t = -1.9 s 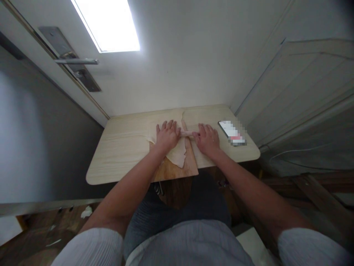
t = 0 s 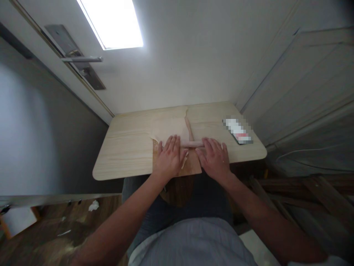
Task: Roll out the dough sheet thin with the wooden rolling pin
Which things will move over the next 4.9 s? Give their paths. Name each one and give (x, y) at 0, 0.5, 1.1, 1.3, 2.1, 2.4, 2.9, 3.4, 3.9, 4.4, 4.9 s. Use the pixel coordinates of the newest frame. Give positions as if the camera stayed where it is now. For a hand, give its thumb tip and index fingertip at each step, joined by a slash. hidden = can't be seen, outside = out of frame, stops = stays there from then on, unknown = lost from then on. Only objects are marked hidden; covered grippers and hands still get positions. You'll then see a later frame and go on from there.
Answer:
wooden rolling pin: (192, 144) (191, 134) (194, 134) (190, 133) (190, 141) (191, 147) (193, 160) (189, 148) (186, 139) (192, 155) (193, 164)
left hand: (187, 151)/(181, 137) (183, 125)/(180, 119) (184, 115)/(181, 112) (181, 118)/(178, 114) (184, 132)/(181, 123) (186, 141)/(182, 130) (191, 168)/(185, 152) (185, 143)/(182, 133) (181, 128)/(177, 120) (192, 162)/(182, 146) (198, 183)/(186, 162)
right hand: (198, 149)/(202, 139) (194, 129)/(200, 130) (192, 134)/(199, 134) (195, 127)/(197, 128) (193, 136)/(194, 130) (194, 145)/(198, 136) (198, 171)/(202, 155) (192, 144)/(196, 134) (188, 128)/(192, 120) (196, 157)/(200, 144) (201, 168)/(201, 160)

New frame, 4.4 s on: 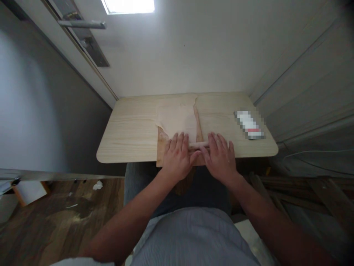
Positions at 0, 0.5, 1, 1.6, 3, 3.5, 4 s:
wooden rolling pin: (198, 146) (198, 155) (197, 127) (204, 131) (211, 127) (207, 132) (203, 136)
thin dough sheet: (179, 124) (179, 124) (179, 128) (175, 122) (174, 117) stops
wooden cutting board: (180, 134) (180, 134) (181, 136) (185, 130) (188, 124) stops
left hand: (198, 152)/(188, 135) (203, 174)/(192, 151) (168, 153)/(164, 140) (199, 154)/(192, 139) (206, 111)/(205, 105) (200, 117)/(201, 110) (193, 125)/(193, 114)
right hand: (203, 148)/(208, 135) (207, 159)/(207, 151) (202, 137)/(205, 138) (212, 140)/(215, 139) (221, 128)/(223, 123) (210, 147)/(218, 133) (200, 161)/(212, 143)

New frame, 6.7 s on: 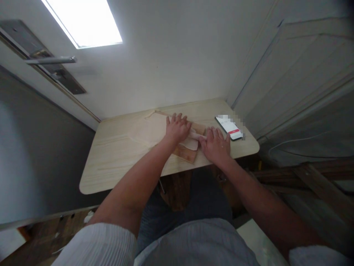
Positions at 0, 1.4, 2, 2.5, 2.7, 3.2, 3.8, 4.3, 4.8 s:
wooden rolling pin: (197, 137) (195, 138) (193, 138) (196, 127) (201, 128) (213, 119) (177, 136) stops
left hand: (191, 124)/(187, 117) (190, 124)/(187, 119) (181, 124)/(180, 118) (180, 124)/(178, 119) (181, 123)/(180, 118) (175, 123)/(173, 115) (150, 149)/(151, 145) (151, 139)/(152, 138) (148, 132)/(154, 132)
right hand: (201, 137)/(208, 128) (197, 143)/(205, 132) (201, 142)/(202, 140) (212, 122)/(214, 129) (215, 118)/(214, 131) (211, 129)/(216, 134) (183, 148)/(190, 152) (182, 150)/(189, 155) (181, 151)/(189, 154)

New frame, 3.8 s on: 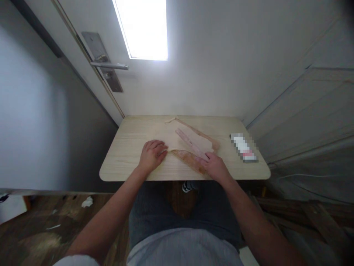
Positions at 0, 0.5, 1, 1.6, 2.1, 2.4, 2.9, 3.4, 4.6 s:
wooden rolling pin: (193, 146) (192, 146) (192, 147) (190, 149) (191, 148) (191, 148) (190, 148) (191, 149) (190, 136)
left hand: (167, 152)/(168, 149) (169, 143)/(170, 142) (167, 136)/(172, 137) (165, 153)/(171, 145) (166, 151)/(167, 146) (170, 147)/(170, 145) (167, 144)/(170, 142) (171, 149)/(171, 150) (181, 125)/(181, 121)
right hand: (197, 158)/(203, 164) (196, 160)/(202, 166) (195, 160)/(201, 164) (195, 161)/(200, 164) (194, 161)/(200, 163) (194, 161)/(199, 163) (193, 161)/(199, 163) (193, 161)/(199, 163) (198, 132)/(200, 131)

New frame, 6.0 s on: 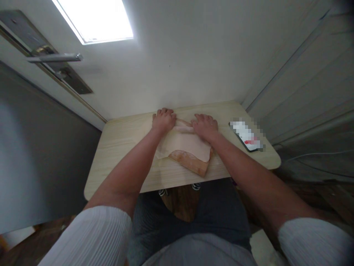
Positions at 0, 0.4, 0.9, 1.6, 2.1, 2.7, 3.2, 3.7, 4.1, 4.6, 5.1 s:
wooden rolling pin: (185, 129) (184, 131) (184, 132) (183, 136) (183, 140) (184, 146) (183, 153) (181, 154) (183, 149) (183, 143) (184, 148)
left hand: (174, 115)/(174, 113) (173, 118)/(173, 112) (173, 121)/(173, 114) (172, 127)/(172, 121) (171, 132)/(170, 125) (170, 142)/(168, 130) (168, 154)/(166, 141) (168, 159)/(166, 145) (172, 141)/(171, 135) (177, 122)/(175, 118) (178, 130)/(175, 122)
right hand: (193, 121)/(196, 116) (193, 124)/(197, 118) (193, 128)/(197, 121) (193, 135)/(198, 126) (192, 142)/(199, 130) (190, 153)/(200, 138) (189, 170)/(199, 152) (186, 170)/(196, 152) (188, 142)/(193, 131) (189, 129)/(192, 122) (188, 138)/(192, 128)

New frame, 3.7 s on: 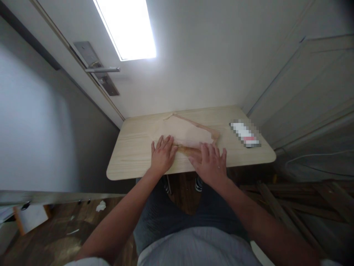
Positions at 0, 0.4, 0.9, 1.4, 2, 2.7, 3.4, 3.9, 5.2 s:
wooden rolling pin: (186, 145) (188, 142) (188, 138) (189, 141) (187, 146) (188, 153) (207, 133) (205, 142) (201, 153)
left hand: (176, 148)/(174, 138) (179, 134)/(178, 130) (184, 120)/(182, 117) (185, 126)/(182, 120) (183, 133)/(182, 126) (179, 147)/(177, 137) (204, 118)/(200, 114) (204, 126)/(201, 120) (192, 145)/(193, 133)
right hand: (190, 157)/(199, 143) (193, 135)/(197, 128) (193, 126)/(196, 121) (193, 133)/(197, 125) (191, 143)/(197, 133) (193, 158)/(193, 152) (212, 135)/(215, 130) (211, 143)/(216, 134) (204, 170)/(210, 156)

